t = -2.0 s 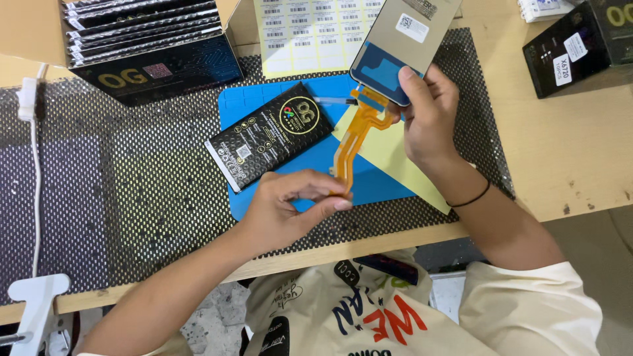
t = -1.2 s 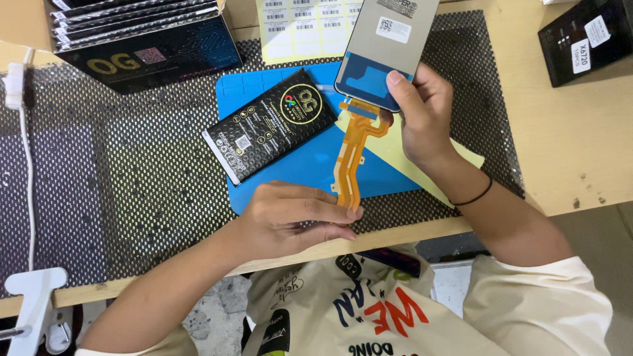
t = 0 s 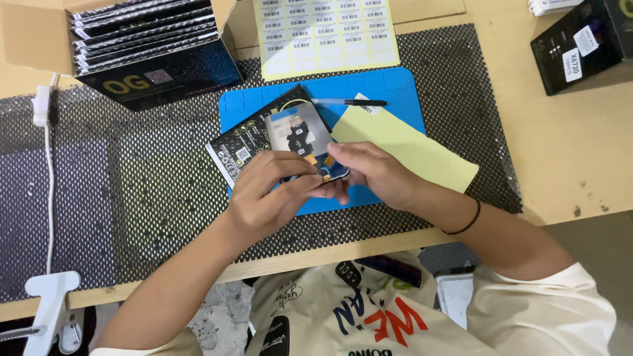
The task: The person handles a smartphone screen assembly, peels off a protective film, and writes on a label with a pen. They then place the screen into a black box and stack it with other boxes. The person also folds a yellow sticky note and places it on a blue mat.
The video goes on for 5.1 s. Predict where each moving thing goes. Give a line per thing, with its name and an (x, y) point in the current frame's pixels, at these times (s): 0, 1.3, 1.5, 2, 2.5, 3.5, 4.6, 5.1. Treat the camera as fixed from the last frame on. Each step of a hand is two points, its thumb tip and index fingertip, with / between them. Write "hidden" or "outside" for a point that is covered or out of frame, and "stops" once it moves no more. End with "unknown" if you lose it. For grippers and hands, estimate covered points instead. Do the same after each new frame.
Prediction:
phone screen assembly with flex cable: (305, 141) (280, 126) (266, 119) (270, 124) (273, 128) (274, 130) (276, 131) (279, 132)
left hand: (325, 184)/(326, 177) (280, 149)/(270, 107) (258, 134)/(254, 102) (270, 131)/(261, 103) (275, 136)/(272, 111) (278, 139)/(276, 113) (278, 142)/(278, 117) (283, 140)/(281, 118)
right hand: (330, 146)/(316, 175) (336, 158)/(327, 173) (343, 140)/(316, 132) (368, 116)/(366, 100) (365, 103)/(365, 96) (364, 105)/(365, 94) (363, 97)/(364, 97) (364, 97)/(366, 99)

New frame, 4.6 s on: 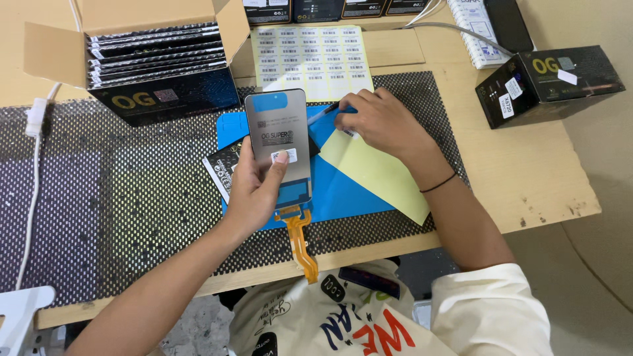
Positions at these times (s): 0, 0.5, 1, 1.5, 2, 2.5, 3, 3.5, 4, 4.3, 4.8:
yellow label backing sheet: (378, 175) (378, 175) (378, 175) (378, 175) (378, 175) (378, 175) (384, 171) (390, 169) (396, 166) (386, 188) (386, 188)
small white barcode label: (348, 132) (349, 130) (350, 129) (350, 129) (350, 129) (351, 129) (358, 130) (366, 131) (373, 128) (357, 128) (355, 131)
left hand: (282, 155)/(282, 134) (286, 154)/(284, 135) (289, 157)/(289, 141) (290, 160)/(290, 145) (290, 161)/(288, 143) (289, 160)/(287, 144) (289, 160)/(288, 143) (291, 160)/(290, 143) (293, 162)/(292, 146) (291, 159)/(291, 143) (288, 157)/(288, 140)
right hand: (347, 126)/(348, 126) (348, 126)/(349, 127) (352, 131)/(346, 127) (351, 129)/(349, 127) (351, 130)/(348, 127) (352, 129)/(348, 127) (354, 134)/(355, 132) (370, 138)/(369, 130) (371, 141)/(387, 131) (363, 158)/(373, 128) (351, 138)/(355, 128)

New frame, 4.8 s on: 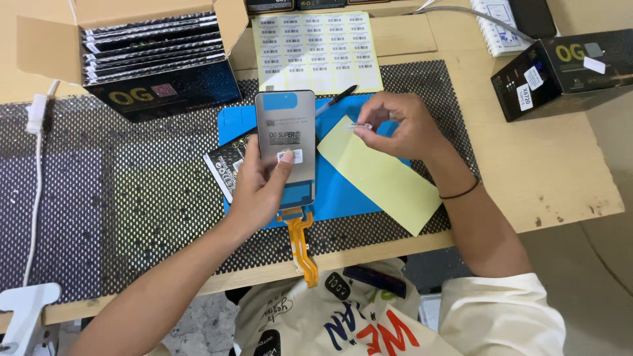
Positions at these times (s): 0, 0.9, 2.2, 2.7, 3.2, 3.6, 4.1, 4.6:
phone screen assembly with flex cable: (287, 147) (312, 165) (305, 168) (288, 157) (294, 163) (299, 166) stops
clear pen with black grip: (335, 100) (335, 100) (335, 100) (335, 99) (403, 123) (365, 155) stops
small white barcode label: (359, 126) (324, 162) (308, 163) (293, 148) (290, 153) (296, 157) stops
left hand: (287, 154)/(288, 136) (315, 183)/(314, 156) (289, 165)/(298, 140) (274, 146)/(289, 139) (296, 162)/(290, 153) (308, 164)/(307, 159) stops
right hand: (354, 133)/(358, 122) (328, 159)/(316, 139) (328, 160)/(318, 155) (356, 105)/(340, 92) (365, 110)/(379, 109) (313, 159)/(323, 155) (313, 140)/(332, 152) (313, 142)/(329, 155)

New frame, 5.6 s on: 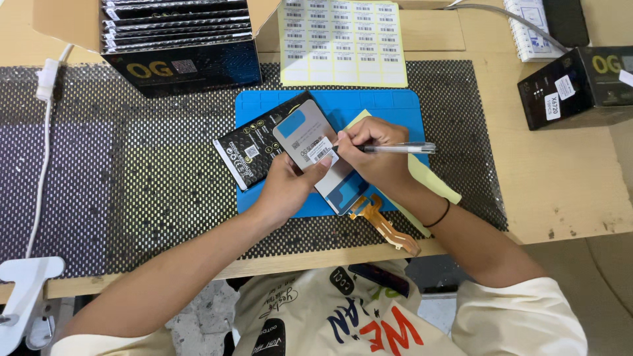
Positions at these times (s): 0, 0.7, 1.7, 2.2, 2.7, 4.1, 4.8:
phone screen assembly with flex cable: (320, 155) (320, 155) (320, 162) (333, 174) (380, 144) (346, 170) (358, 145)
clear pen with black grip: (391, 148) (390, 148) (379, 132) (386, 152) stops
small white barcode label: (319, 149) (319, 149) (320, 148) (335, 166) (383, 135) (342, 147) (358, 124)
left hand: (330, 158)/(331, 152) (330, 157)/(331, 150) (303, 138)/(307, 123) (313, 143)/(328, 131) (324, 162)/(329, 127) (342, 208)/(335, 200) (348, 203)/(343, 157)
right hand: (339, 131)/(354, 148) (341, 130)/(351, 147) (366, 136)/(379, 109) (353, 148)/(343, 110) (404, 113)/(398, 72) (349, 143)/(344, 116) (365, 121)/(372, 88)

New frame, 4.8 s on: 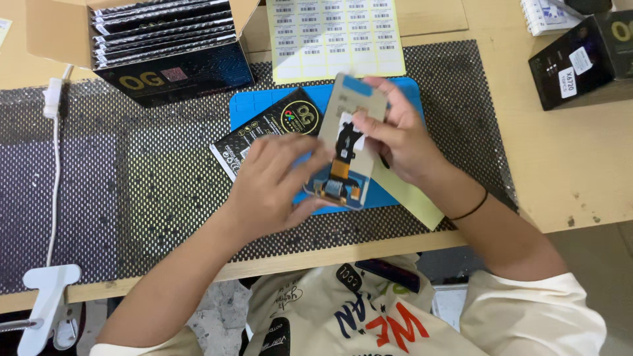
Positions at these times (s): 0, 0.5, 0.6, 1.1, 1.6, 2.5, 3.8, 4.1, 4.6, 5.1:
phone screen assembly with flex cable: (349, 140) (403, 64) (413, 59) (396, 71) hidden hidden hidden hidden hidden hidden
black OG screen pouch: (269, 133) (298, 135) (301, 138) (301, 132) (299, 129) (127, 74) (273, 87) (282, 74) (305, 94) (296, 103)
black OG cardboard box: (170, 52) (170, 52) (170, 52) (170, 52) (170, 52) (170, 52) (285, 127) (293, 117) stops
small white barcode label: (348, 120) (414, 55) (425, 49) (407, 61) hidden hidden hidden hidden hidden hidden
left hand: (338, 202)/(331, 155) (322, 165)/(283, 95) (326, 171)/(288, 96) (325, 166)/(286, 94) (318, 161)/(285, 95) (67, 114)/(24, 100) (228, 94)/(233, 60) (239, 76)/(246, 42) (290, 90)/(303, 80) (256, 109)/(270, 109)
right hand: (357, 115)/(365, 80) (424, 59)/(476, 34) (436, 52)/(492, 31) (416, 65)/(471, 36) (331, 143)/(341, 104) (279, 139)/(263, 110) (315, 144)/(329, 106) (311, 154)/(326, 104) (356, 127)/(371, 92) (349, 113)/(332, 116)

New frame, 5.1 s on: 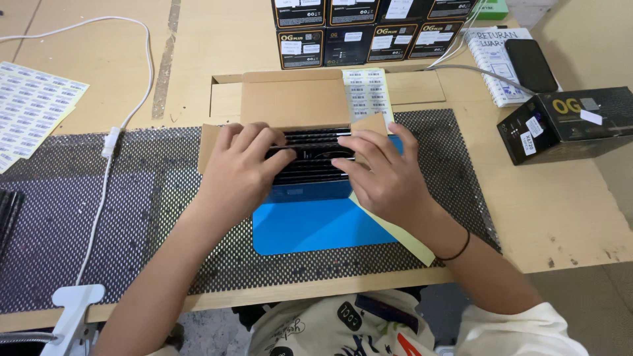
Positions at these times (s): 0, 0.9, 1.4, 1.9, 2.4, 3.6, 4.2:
black OG cardboard box: (307, 165) (307, 165) (307, 165) (302, 160) (298, 163) (305, 160) (514, 192)
left hand: (279, 156)/(290, 156) (290, 177)/(286, 157) (170, 132)/(162, 117) (261, 143)/(252, 120) (277, 196)/(271, 156) (272, 205)/(275, 127) (481, 234)/(493, 171)
right hand: (351, 161)/(337, 163) (322, 177)/(324, 156) (408, 118)/(406, 90) (338, 143)/(333, 114) (345, 182)/(339, 170) (370, 218)/(360, 180) (542, 253)/(579, 219)

